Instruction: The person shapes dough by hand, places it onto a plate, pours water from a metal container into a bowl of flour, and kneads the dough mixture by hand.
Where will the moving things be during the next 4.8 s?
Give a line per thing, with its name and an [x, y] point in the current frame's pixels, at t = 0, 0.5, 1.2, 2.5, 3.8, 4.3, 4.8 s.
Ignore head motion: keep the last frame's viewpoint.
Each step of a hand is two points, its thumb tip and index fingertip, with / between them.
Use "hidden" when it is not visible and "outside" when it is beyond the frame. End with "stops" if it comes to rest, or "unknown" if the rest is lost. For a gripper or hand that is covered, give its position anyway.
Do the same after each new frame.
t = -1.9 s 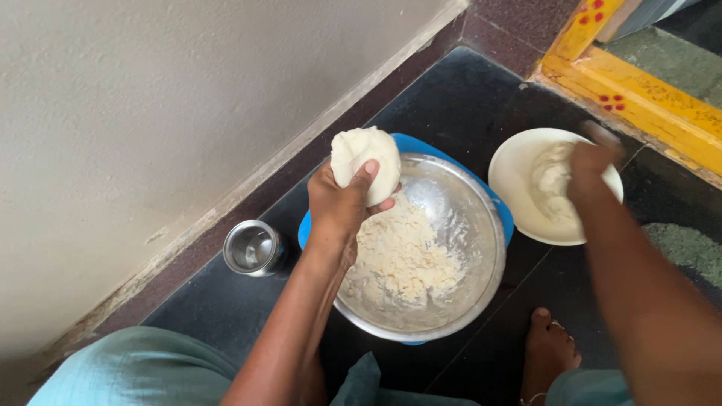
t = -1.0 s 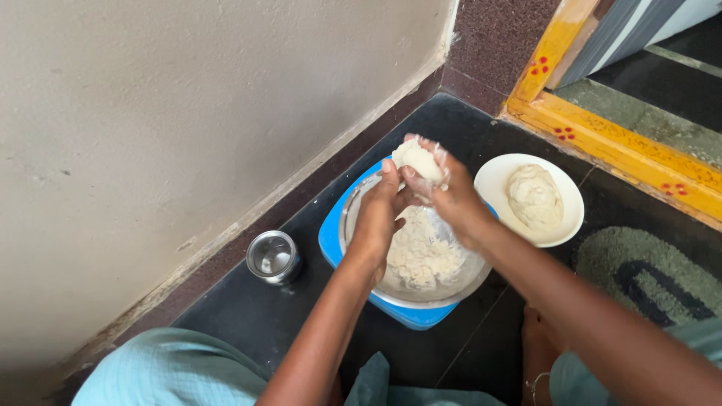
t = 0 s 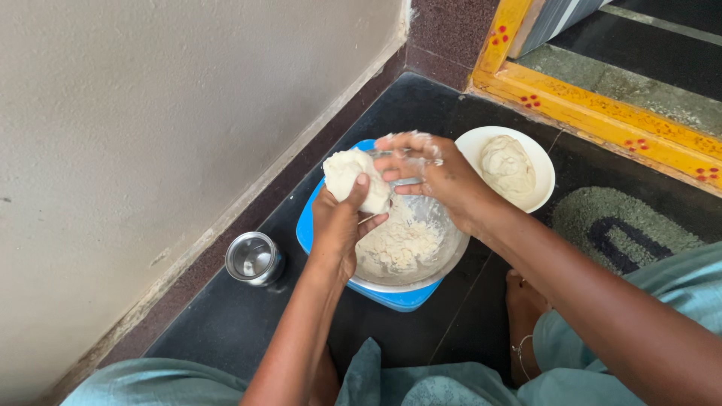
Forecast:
smooth white dough ball: [357, 180] [379, 186] [367, 175] [361, 176] [363, 184] [388, 184] [356, 186]
left hand: [366, 172]/[370, 169] [372, 191]/[346, 160] [370, 187]/[362, 162] [375, 179]/[365, 161] [362, 193]/[364, 153] [387, 193]/[392, 163] [360, 184]/[362, 159]
right hand: [387, 156]/[375, 148] [378, 182]/[374, 155] [398, 149]/[384, 156] [386, 147]/[357, 129] [377, 148]/[344, 158] [390, 190]/[375, 168] [368, 185]/[354, 136]

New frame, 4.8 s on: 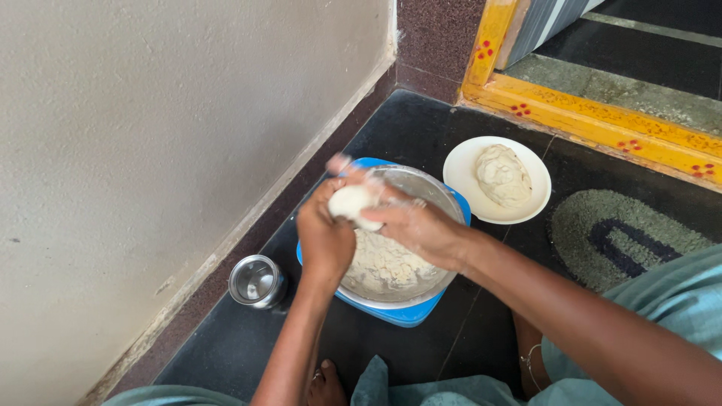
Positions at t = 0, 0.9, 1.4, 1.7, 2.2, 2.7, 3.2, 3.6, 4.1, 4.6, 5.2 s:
smooth white dough ball: [354, 205] [384, 188] [349, 208] [390, 194] [354, 199] [385, 190] [359, 217] [380, 206] [381, 199] [344, 203] [372, 199]
left hand: [358, 203]/[359, 179] [400, 215]/[379, 173] [342, 206]/[347, 181] [395, 224]/[372, 165] [350, 203]/[353, 173] [402, 221]/[374, 163] [357, 214]/[361, 187] [382, 226]/[375, 180] [377, 201]/[371, 163] [332, 204]/[349, 175] [384, 215]/[371, 172]
right hand: [365, 205]/[351, 157] [387, 178]/[370, 164] [355, 209]/[346, 156] [382, 191]/[365, 161] [366, 213]/[352, 147] [378, 186]/[371, 168] [373, 184]/[333, 180] [371, 205]/[357, 183] [402, 156]/[380, 140] [359, 183]/[339, 145] [370, 186]/[351, 161]

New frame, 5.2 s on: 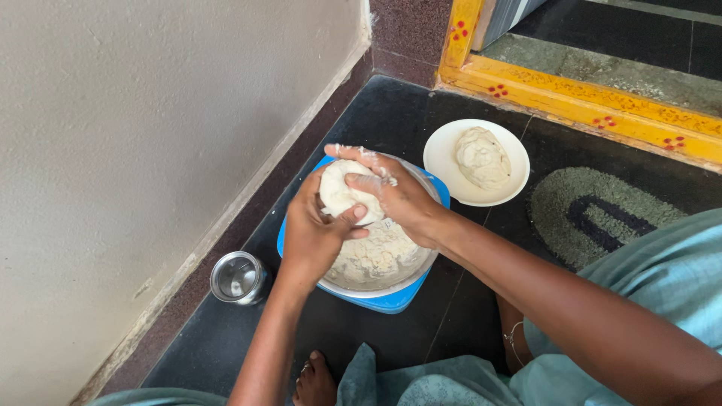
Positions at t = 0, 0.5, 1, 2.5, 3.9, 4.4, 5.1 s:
smooth white dough ball: [350, 192] [325, 192] [353, 176] [328, 200] [317, 192] [343, 189] [363, 197]
left hand: [363, 207]/[348, 164] [321, 201]/[317, 162] [366, 202]/[347, 161] [323, 200]/[324, 184] [290, 175]/[310, 173] [322, 176]/[337, 169] [322, 178]/[330, 167]
right hand: [347, 178]/[326, 153] [327, 225]/[305, 152] [360, 177]/[341, 123] [361, 170]/[352, 180] [375, 144]/[352, 171] [337, 196]/[328, 159] [351, 205]/[351, 180]

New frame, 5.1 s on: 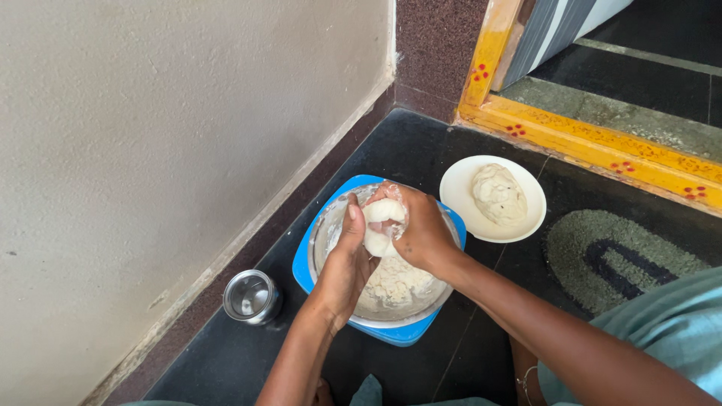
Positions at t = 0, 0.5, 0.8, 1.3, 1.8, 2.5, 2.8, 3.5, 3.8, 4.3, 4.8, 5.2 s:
smooth white dough ball: [384, 224] [364, 219] [355, 228] [386, 219] [358, 222] [371, 205] [344, 217] [376, 212] [360, 221] [367, 219] [387, 215] [397, 197]
left hand: [349, 205]/[353, 194] [348, 206]/[364, 196] [358, 212]/[363, 204] [394, 240]/[386, 193] [355, 222]/[347, 188] [389, 225]/[377, 202] [352, 209]/[352, 194] [375, 213]/[381, 191] [352, 217]/[366, 193] [327, 203]/[325, 169] [350, 204]/[347, 175] [363, 197]/[345, 174]
right hand: [371, 231]/[373, 207] [370, 227]/[358, 165] [365, 204]/[345, 184] [381, 207]/[366, 195] [362, 258]/[352, 173] [382, 199]/[372, 159] [351, 259]/[350, 173] [385, 216]/[370, 162] [379, 195]/[349, 175] [353, 237]/[343, 190] [379, 213]/[363, 198] [401, 181]/[389, 151]

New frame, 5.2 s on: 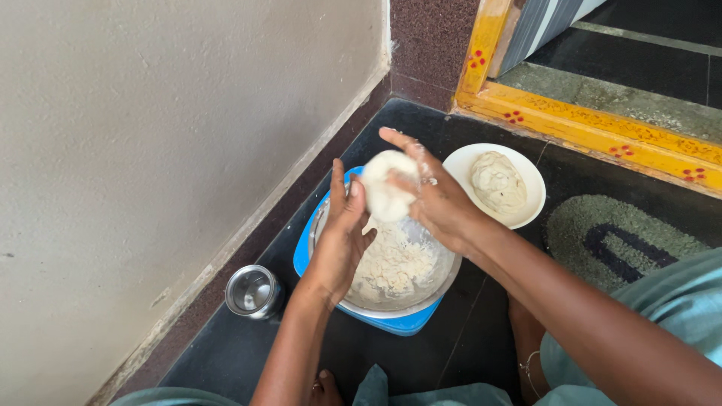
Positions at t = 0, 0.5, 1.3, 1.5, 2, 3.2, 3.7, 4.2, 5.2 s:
smooth white dough ball: [389, 185] [338, 205] [370, 185] [338, 158] [329, 163] [342, 177] [348, 174] [338, 180] [334, 173]
left hand: [355, 185]/[337, 164] [342, 201]/[347, 190] [376, 196]/[372, 178] [337, 159]/[344, 154] [325, 157]/[326, 139] [325, 138]/[341, 145] [341, 150]/[343, 148] [343, 172]/[342, 157] [334, 168]/[333, 153]
right hand: [393, 168]/[380, 139] [343, 223]/[334, 168] [374, 179]/[362, 158] [354, 152]/[330, 127] [338, 159]/[313, 139] [344, 155]/[329, 136] [348, 162]/[332, 142] [361, 139]/[333, 129] [353, 148]/[322, 140]

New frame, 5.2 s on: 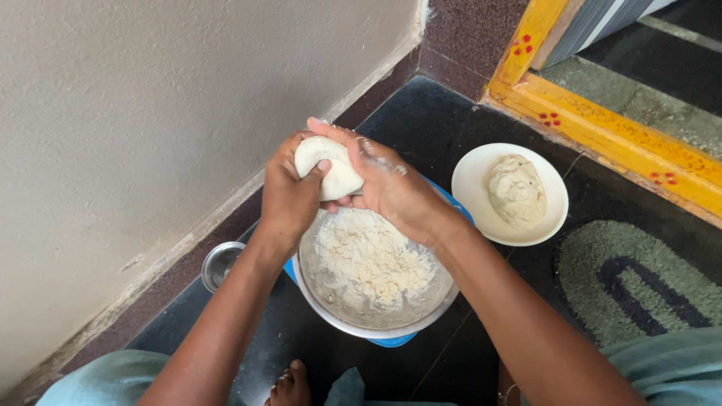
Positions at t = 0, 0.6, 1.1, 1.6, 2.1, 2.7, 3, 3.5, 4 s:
smooth white dough ball: [328, 167] [344, 174] [389, 182] [303, 171] [290, 209] [356, 204] [313, 202] [336, 190] [386, 170]
left hand: [330, 159]/[332, 140] [341, 162]/[307, 126] [324, 144]/[338, 134] [282, 140]/[320, 144] [234, 119]/[296, 110] [291, 156]/[318, 108] [322, 139]/[336, 99] [271, 121]/[309, 107] [325, 149]/[358, 129]
right hand: [351, 144]/[318, 126] [321, 182]/[316, 134] [411, 112]/[390, 147] [347, 134]/[322, 136] [324, 214]/[304, 146] [395, 149]/[354, 98] [341, 224]/[330, 155] [379, 154]/[353, 111] [429, 85]/[409, 51]

